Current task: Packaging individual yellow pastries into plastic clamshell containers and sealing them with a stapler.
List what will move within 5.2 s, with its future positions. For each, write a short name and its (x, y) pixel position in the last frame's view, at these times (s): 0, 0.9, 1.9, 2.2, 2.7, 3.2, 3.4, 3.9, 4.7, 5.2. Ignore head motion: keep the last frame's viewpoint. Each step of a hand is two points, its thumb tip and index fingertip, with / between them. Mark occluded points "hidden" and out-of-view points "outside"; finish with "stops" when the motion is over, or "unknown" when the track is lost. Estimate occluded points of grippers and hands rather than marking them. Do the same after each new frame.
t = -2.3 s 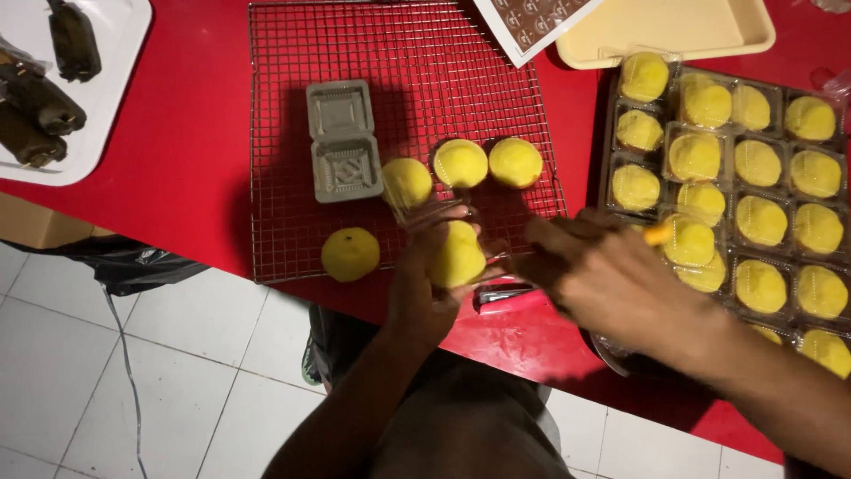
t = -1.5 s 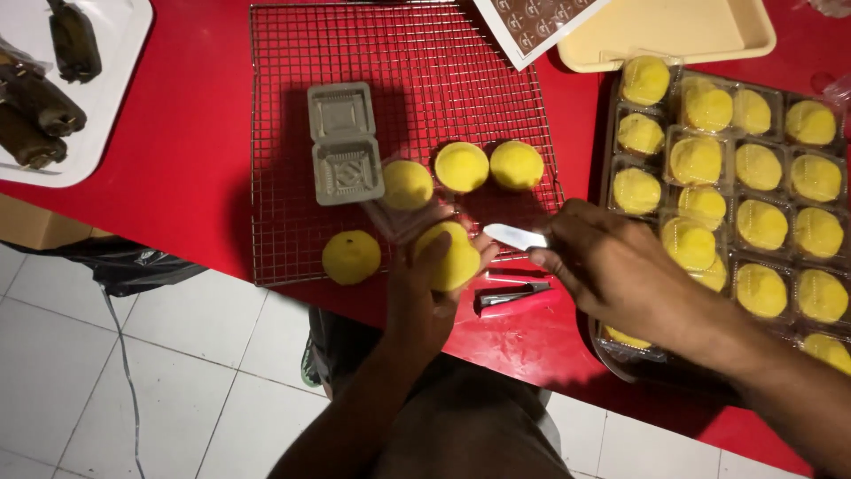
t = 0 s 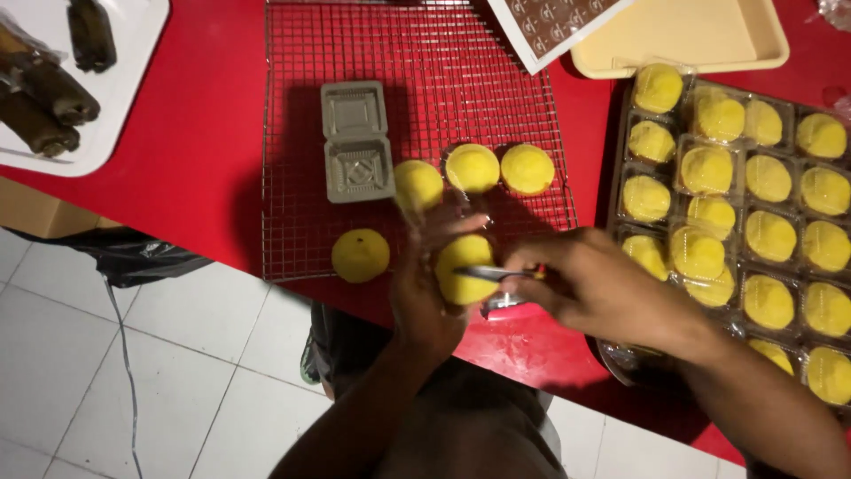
round yellow pastry: (465, 269) (405, 254) (477, 273) (473, 268) (464, 243) (471, 240) (469, 237) (457, 234) (481, 240) (473, 240)
clear plastic clamshell container: (456, 245) (401, 238) (476, 248) (477, 248) (464, 241) (471, 242) (472, 242) (461, 236) (483, 239) (476, 238)
yellow-handled knife: (521, 273) (504, 77) (518, 214) stops
pink stapler: (507, 305) (507, 305) (507, 305) (507, 305) (507, 305) (507, 305) (507, 305) (516, 306) (591, 241) (580, 244)
left hand: (410, 227)/(455, 215) (346, 215)/(422, 207) (431, 214)/(511, 227) (423, 209)/(501, 224) (439, 211)/(484, 195) (476, 250)/(485, 204) (511, 248)/(484, 209) (494, 252)/(469, 206) (516, 259)/(479, 207) (519, 269)/(469, 212)
right hand: (510, 297)/(511, 295) (539, 97)/(522, 84) (514, 182)/(514, 141) (529, 207)/(527, 202) (503, 286)/(485, 282) (505, 284)/(497, 280) (510, 281)/(505, 283) (514, 324)/(515, 285) (527, 267)/(529, 249) (547, 266)/(547, 250)

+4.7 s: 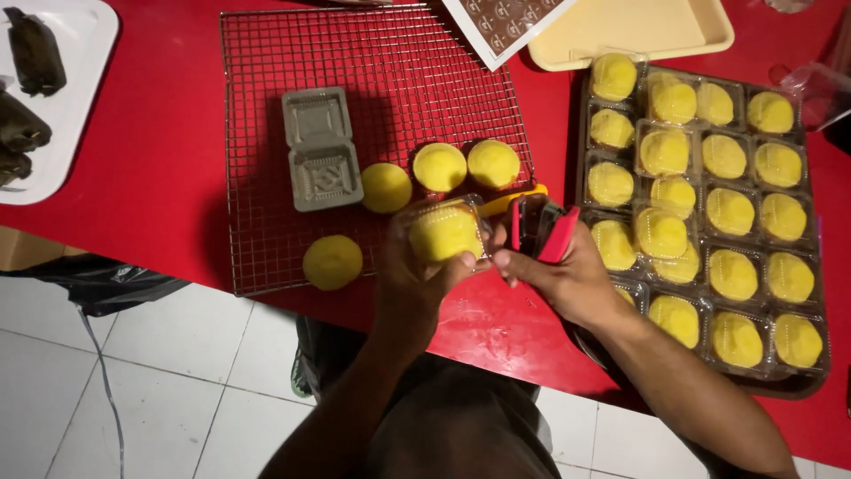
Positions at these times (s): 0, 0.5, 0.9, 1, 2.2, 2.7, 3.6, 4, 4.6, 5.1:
round yellow pastry: (445, 238) (439, 238) (434, 236) (433, 234) (440, 242) (439, 240) (448, 243) (451, 246) (437, 236) (499, 280)
clear plastic clamshell container: (447, 237) (442, 237) (438, 236) (437, 234) (445, 240) (443, 239) (451, 242) (453, 244) (442, 236) (499, 279)
pink stapler: (544, 230) (537, 235) (521, 266) (519, 270) (534, 242) (515, 266) (512, 273) (512, 275) (532, 260) (542, 224)
left hand: (479, 254)/(443, 206) (485, 264)/(434, 211) (482, 261)/(437, 209) (480, 259)/(436, 209) (472, 257)/(429, 205) (471, 257)/(427, 204) (482, 260)/(443, 208) (490, 263)/(450, 208) (471, 249)/(429, 201) (524, 294)/(483, 227)
right hand: (493, 261)/(494, 243) (514, 259)/(514, 244) (546, 254)/(496, 247) (535, 260)/(488, 253) (532, 257)/(509, 230) (525, 278)/(491, 260) (491, 291)/(488, 275) (490, 293)/(486, 281) (512, 282)/(502, 248) (501, 239)/(509, 203)

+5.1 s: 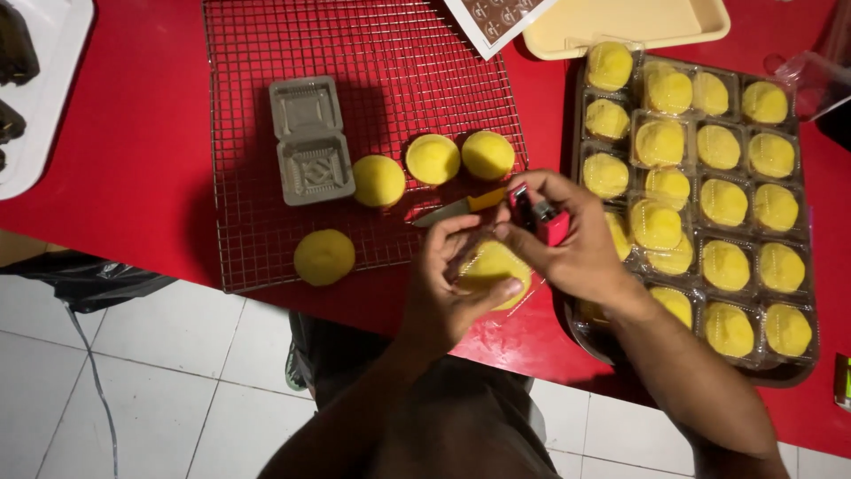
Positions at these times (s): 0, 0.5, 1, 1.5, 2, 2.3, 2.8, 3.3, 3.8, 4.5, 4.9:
round yellow pastry: (495, 274) (440, 225) (422, 222) (425, 226) (426, 227) (428, 226) (415, 223) (470, 253) (532, 244) (722, 199) (722, 199)
clear plastic clamshell container: (495, 273) (444, 225) (427, 222) (429, 226) (430, 227) (431, 226) (418, 223) (474, 254) (531, 248) (722, 199) (722, 199)
pink stapler: (539, 217) (517, 233) (493, 259) (489, 260) (490, 258) (494, 260) (483, 286) (503, 277) stops
left hand: (520, 289)/(478, 221) (473, 239)/(430, 198) (454, 235)/(408, 189) (454, 242)/(406, 191) (464, 244)/(412, 191) (466, 242)/(415, 193) (451, 234)/(403, 189) (510, 290)/(474, 221) (539, 270)/(520, 213) (508, 261)/(504, 233) (455, 262)/(449, 248)
right hand: (497, 232)/(505, 196) (532, 229)/(506, 212) (509, 279)/(469, 241) (479, 275)/(455, 243) (462, 273)/(453, 263) (479, 282)/(466, 261) (475, 309)/(471, 255) (520, 245)/(513, 232) (561, 261)/(564, 223) (757, 208)/(772, 187) (586, 294)/(586, 269)

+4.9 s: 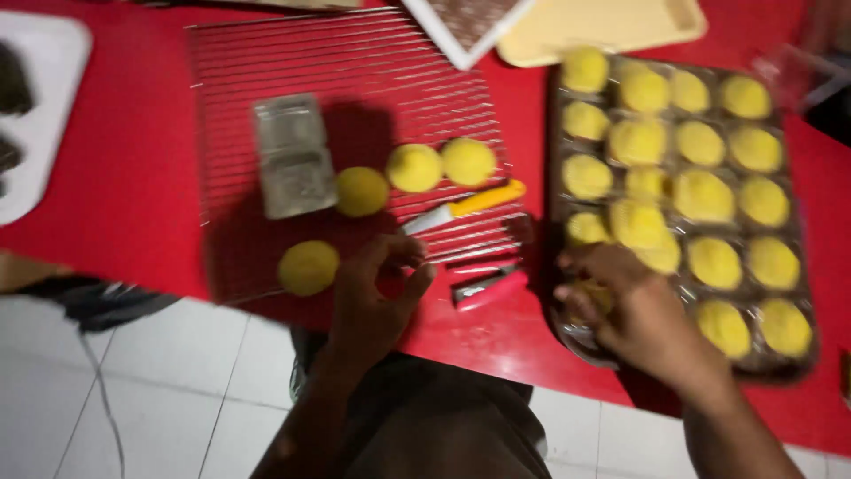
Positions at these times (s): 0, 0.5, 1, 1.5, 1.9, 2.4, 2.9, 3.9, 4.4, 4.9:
clear plastic clamshell container: hidden hidden hidden hidden hidden hidden (277, 120) (330, 149) (339, 170) (339, 237)
left hand: (428, 266)/(423, 253) (295, 285)/(254, 248) (280, 215)/(266, 184) (284, 223)/(268, 190) (291, 215)/(273, 196) (290, 206)/(273, 193) (289, 158)/(265, 153) (298, 149)/(373, 136) (309, 171)/(376, 150) (307, 212)/(362, 212)
right hand: (563, 295)/(562, 270) (476, 318)/(449, 268) (309, 206)/(302, 205) (291, 208)/(302, 213) (319, 201)/(311, 202) (342, 205)/(313, 176) (324, 85)/(290, 80) (327, 261)/(317, 244) (333, 218)/(352, 233) (370, 62)/(379, 81)

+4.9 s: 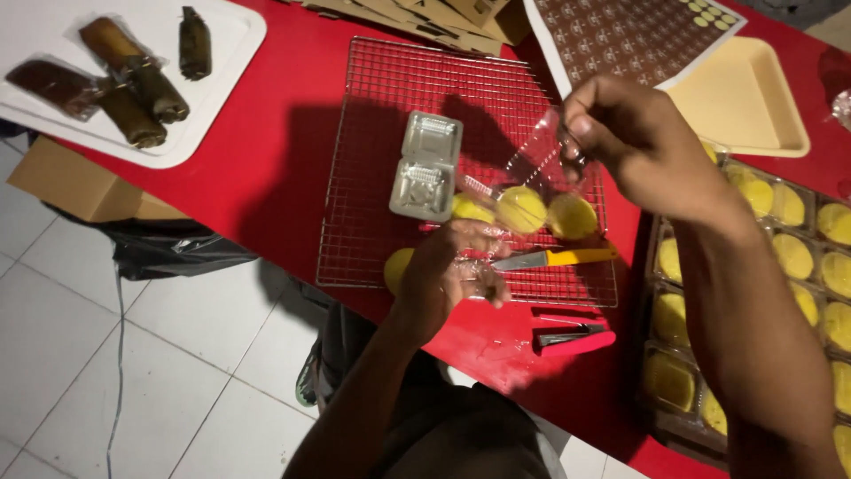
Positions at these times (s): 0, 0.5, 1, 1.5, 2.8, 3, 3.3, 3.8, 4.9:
yellow-handled knife: (551, 258) (551, 258) (551, 258) (551, 258) (551, 258) (551, 258) (551, 258) (542, 266) (485, 283)
clear plastic clamshell container: (472, 259) (369, 205) (358, 192) (362, 198) (423, 198) (475, 226) (437, 234) (373, 217) (340, 246)
clear plastic clamshell container: (521, 173) (457, 101) (423, 160) (423, 165) hidden hidden hidden hidden hidden
left hand: (460, 231)/(491, 242) (334, 237)/(384, 228) (315, 220)/(373, 202) (320, 221)/(375, 209) (389, 227)/(435, 194) (413, 213)/(475, 201) (403, 218)/(457, 216) (325, 218)/(396, 206) (287, 242)/(355, 225)
right hand: (570, 122)/(574, 140) (530, 94)/(492, 63) (416, 196)/(422, 189) (416, 180)/(410, 174) (453, 172)/(451, 139) (479, 195)/(491, 173) (530, 223)/(532, 218) (551, 280)/(545, 265) (480, 295)/(476, 278)

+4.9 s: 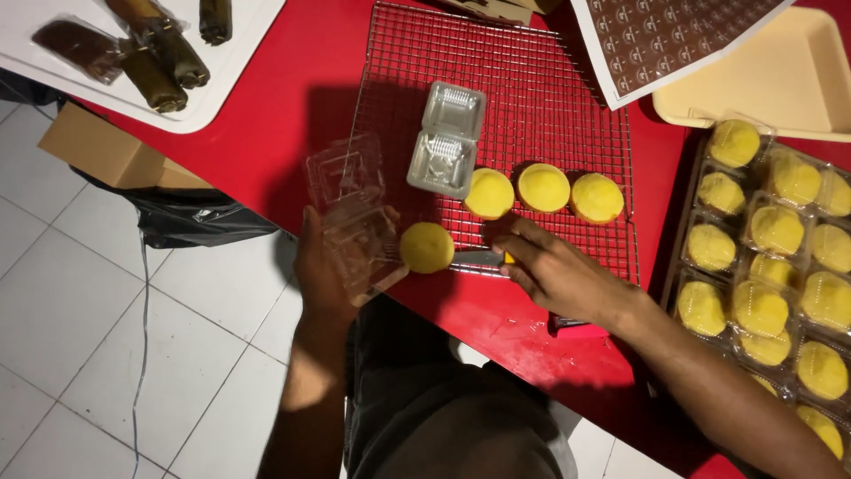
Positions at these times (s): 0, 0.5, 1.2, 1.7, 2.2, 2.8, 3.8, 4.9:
yellow-handled knife: (504, 257) (510, 255) (507, 247) (564, 247) (572, 237) (560, 250) (590, 234) (574, 253)
round yellow pastry: (427, 247) (427, 248) (428, 250) (485, 246) (491, 246) (495, 259) (534, 244) (498, 275)
clear plastic clamshell container: (356, 216) (370, 217) (372, 220) (441, 221) (431, 225) (446, 226) (451, 210) (486, 238)
left hand: (303, 208)/(372, 195) (322, 204)/(389, 196) (324, 205)/(390, 196) (411, 197)/(460, 187) (386, 211)/(447, 207) (419, 215)/(463, 209) (414, 206)/(468, 193) (498, 249)/(503, 219)
right hand: (497, 272)/(493, 255) (513, 270)/(497, 253) (514, 263)/(489, 238) (571, 268)/(555, 256) (574, 261)/(556, 235) (557, 271)/(544, 254) (553, 254)/(576, 241) (546, 286)/(552, 254)

